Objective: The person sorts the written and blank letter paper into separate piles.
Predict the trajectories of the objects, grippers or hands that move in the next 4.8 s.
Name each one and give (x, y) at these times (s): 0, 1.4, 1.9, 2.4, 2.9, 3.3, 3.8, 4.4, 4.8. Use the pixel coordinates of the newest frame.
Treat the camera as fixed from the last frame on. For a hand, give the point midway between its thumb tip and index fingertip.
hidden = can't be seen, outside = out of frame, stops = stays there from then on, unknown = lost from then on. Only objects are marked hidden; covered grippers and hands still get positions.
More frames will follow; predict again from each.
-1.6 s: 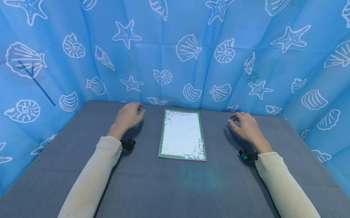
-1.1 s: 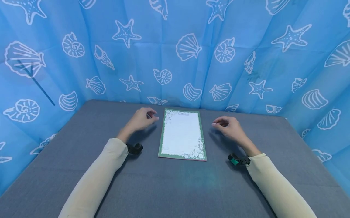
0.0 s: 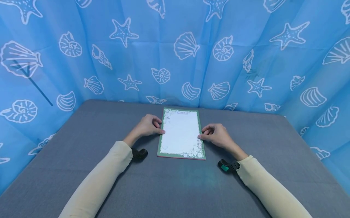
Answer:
green-bordered letter paper: (181, 133) (181, 132) (181, 132) (182, 131) (182, 132) (182, 132) (183, 131) (181, 128) (174, 126)
left hand: (166, 128) (167, 126) (167, 124) (168, 124) (168, 125) (168, 125) (169, 124) (166, 119) (159, 116)
right hand: (204, 135) (205, 132) (205, 131) (205, 131) (205, 130) (205, 130) (205, 130) (205, 126) (199, 124)

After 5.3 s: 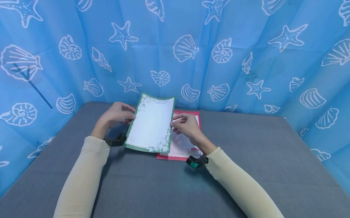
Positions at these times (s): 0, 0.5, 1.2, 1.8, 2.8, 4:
green-bordered letter paper: (152, 124) (137, 126) (135, 132) stops
left hand: (139, 114) (124, 118) (121, 125) (127, 119) (160, 121) (166, 127)
right hand: (175, 122) (161, 124) (158, 132) (163, 130) (204, 124) (205, 129)

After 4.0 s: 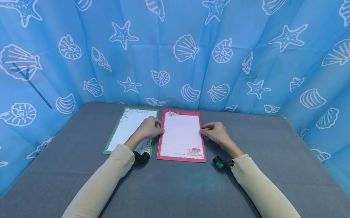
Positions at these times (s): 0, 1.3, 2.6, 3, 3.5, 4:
blank red-bordered letter paper: (182, 134) (181, 134) (189, 130) (204, 129) (225, 131) (231, 136)
left hand: (166, 128) (167, 127) (174, 123) (187, 122) (207, 125) (214, 135)
right hand: (205, 129) (204, 128) (211, 123) (225, 121) (246, 123) (251, 129)

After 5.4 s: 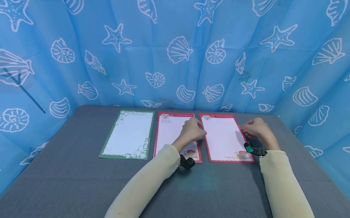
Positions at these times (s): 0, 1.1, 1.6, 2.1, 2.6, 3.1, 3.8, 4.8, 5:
left hand: (207, 130) (184, 129) (175, 130) (166, 127) (164, 133) (164, 134) (162, 127) stops
right hand: (245, 129) (228, 127) (213, 131) (202, 134) (199, 133) (198, 134) (199, 132) (198, 130) (197, 129)

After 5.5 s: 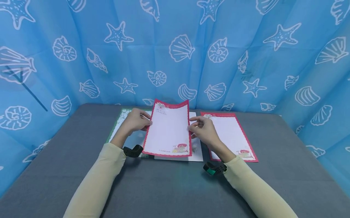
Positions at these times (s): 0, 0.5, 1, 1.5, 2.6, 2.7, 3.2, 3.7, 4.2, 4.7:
written red-bordered letter paper: (169, 129) (153, 126) (141, 129) (136, 131) (132, 132) stops
left hand: (155, 121) (139, 120) (127, 124) (122, 123) (119, 125) (120, 125) (120, 123) (136, 119) (155, 121) (165, 122)
right hand: (192, 124) (174, 121) (162, 124) (158, 125) (154, 135) (154, 135) (156, 132) (169, 126) (187, 126) (197, 124)

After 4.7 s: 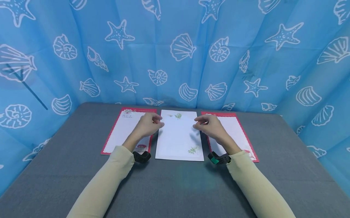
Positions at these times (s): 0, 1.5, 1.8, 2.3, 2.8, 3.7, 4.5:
white letter paper with green motifs: (179, 134) (179, 134) (179, 134) (179, 134) (179, 132) (206, 125) (226, 134)
left hand: (166, 121) (165, 129) (165, 127) (164, 126) (164, 124) (189, 118) (210, 127)
right hand: (198, 124) (201, 129) (201, 128) (200, 127) (201, 126) (226, 118) (246, 127)

